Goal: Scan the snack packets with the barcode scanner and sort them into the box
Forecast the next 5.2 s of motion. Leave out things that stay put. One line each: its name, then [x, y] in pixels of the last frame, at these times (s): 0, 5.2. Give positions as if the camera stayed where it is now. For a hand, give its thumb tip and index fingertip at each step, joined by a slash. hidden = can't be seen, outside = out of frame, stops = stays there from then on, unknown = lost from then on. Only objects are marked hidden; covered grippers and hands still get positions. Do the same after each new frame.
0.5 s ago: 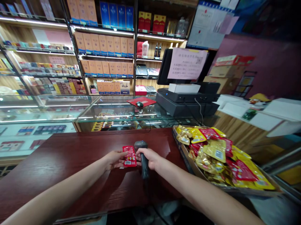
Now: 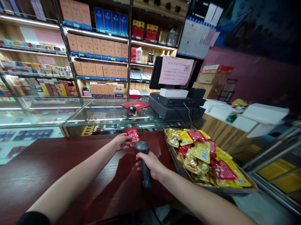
black barcode scanner: [143, 159] [64, 153]
shallow cardboard box: [205, 162] [135, 150]
pile of red and yellow snack packets: [203, 156] [136, 137]
left hand: [134, 137]/[131, 136] [91, 151]/[95, 144]
right hand: [137, 156]/[137, 157] [162, 154]/[174, 159]

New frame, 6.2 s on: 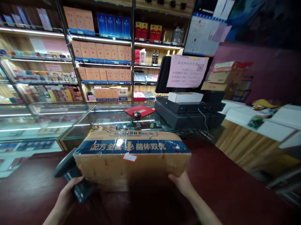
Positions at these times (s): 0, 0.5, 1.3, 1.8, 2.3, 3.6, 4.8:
black barcode scanner: [73, 175] [66, 177] [87, 179] [87, 178] [86, 181] outside [152, 203]
shallow cardboard box: [133, 159] [137, 160] [152, 128] [184, 149] [237, 186] [214, 179] [214, 179]
pile of red and yellow snack packets: [134, 187] [129, 194] [129, 194] [129, 194] [129, 194] [132, 190] [129, 193]
left hand: [85, 178]/[88, 170] [75, 178]/[82, 164] [92, 183]/[97, 179] [93, 183]/[98, 177] [92, 184]/[96, 179] outside outside
right hand: [170, 171]/[173, 153] [165, 139]/[157, 148] [185, 136]/[174, 137] unknown

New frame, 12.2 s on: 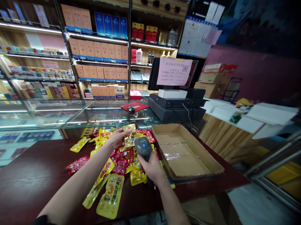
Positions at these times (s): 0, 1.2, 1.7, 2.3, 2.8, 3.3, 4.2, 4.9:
black barcode scanner: [145, 156] [147, 158] [150, 157] [181, 149] [222, 153] [181, 150] [137, 161] [152, 155]
gold snack packet: [129, 135] [137, 134] [136, 136] [156, 144] [185, 157] stops
left hand: [133, 131]/[132, 130] [139, 130]/[137, 131] [139, 132]/[138, 133] [147, 124]/[157, 136] [178, 124]/[187, 137] [144, 122]/[154, 132] [117, 156]/[118, 147] [127, 147]/[131, 140]
right hand: [139, 155]/[140, 153] [139, 157]/[139, 154] [143, 153]/[144, 149] [176, 140]/[173, 138] [216, 144]/[213, 141] [176, 141]/[172, 139] [132, 157]/[132, 153] [149, 150]/[150, 147]

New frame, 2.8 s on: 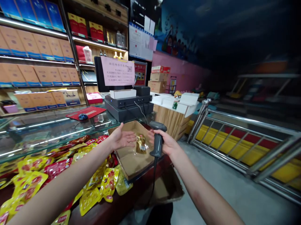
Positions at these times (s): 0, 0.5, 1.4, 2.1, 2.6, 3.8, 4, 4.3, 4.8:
black barcode scanner: [158, 138] [126, 149] [81, 182] [97, 168] [99, 167] [89, 164] [91, 163] [108, 156] [144, 140]
red snack packet: hidden hidden hidden [81, 167] [85, 162] [77, 155] [79, 155] [92, 154] [140, 147]
left hand: [124, 123]/[135, 133] [85, 132]/[101, 139] [53, 188]/[57, 174] [65, 171]/[70, 159] [77, 162]/[76, 158] [78, 157]/[80, 152] [79, 158]/[79, 153] [84, 144]/[92, 149] [115, 125]/[128, 135]
right hand: [154, 132]/[152, 131] [121, 142]/[118, 140] [71, 181]/[75, 175] [92, 163]/[96, 158] [91, 168]/[94, 162] [77, 165]/[81, 173] [80, 163]/[83, 160] [101, 151]/[101, 148] [139, 135]/[138, 133]

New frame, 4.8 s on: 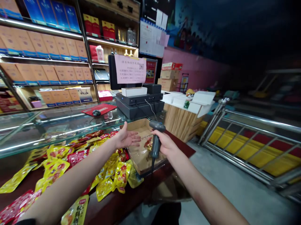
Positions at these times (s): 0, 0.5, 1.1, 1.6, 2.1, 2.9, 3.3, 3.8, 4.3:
black barcode scanner: [157, 137] [128, 154] [120, 167] [113, 164] [100, 164] [98, 164] [98, 164] [107, 154] [128, 142]
yellow snack packet: hidden hidden [107, 167] [95, 166] [84, 141] [85, 140] [86, 140] [88, 146] [111, 142]
left hand: [128, 122]/[140, 132] [94, 132]/[111, 140] [103, 165]/[105, 160] [99, 162]/[97, 159] [88, 138]/[89, 136] [89, 137]/[90, 135] [90, 138]/[91, 135] [90, 142]/[90, 141] [102, 128]/[106, 134]
right hand: [151, 133]/[151, 131] [122, 148]/[122, 146] [114, 162]/[117, 158] [106, 160]/[107, 154] [88, 166]/[93, 164] [90, 166]/[91, 168] [90, 166]/[91, 168] [98, 152]/[100, 148] [123, 136]/[122, 136]

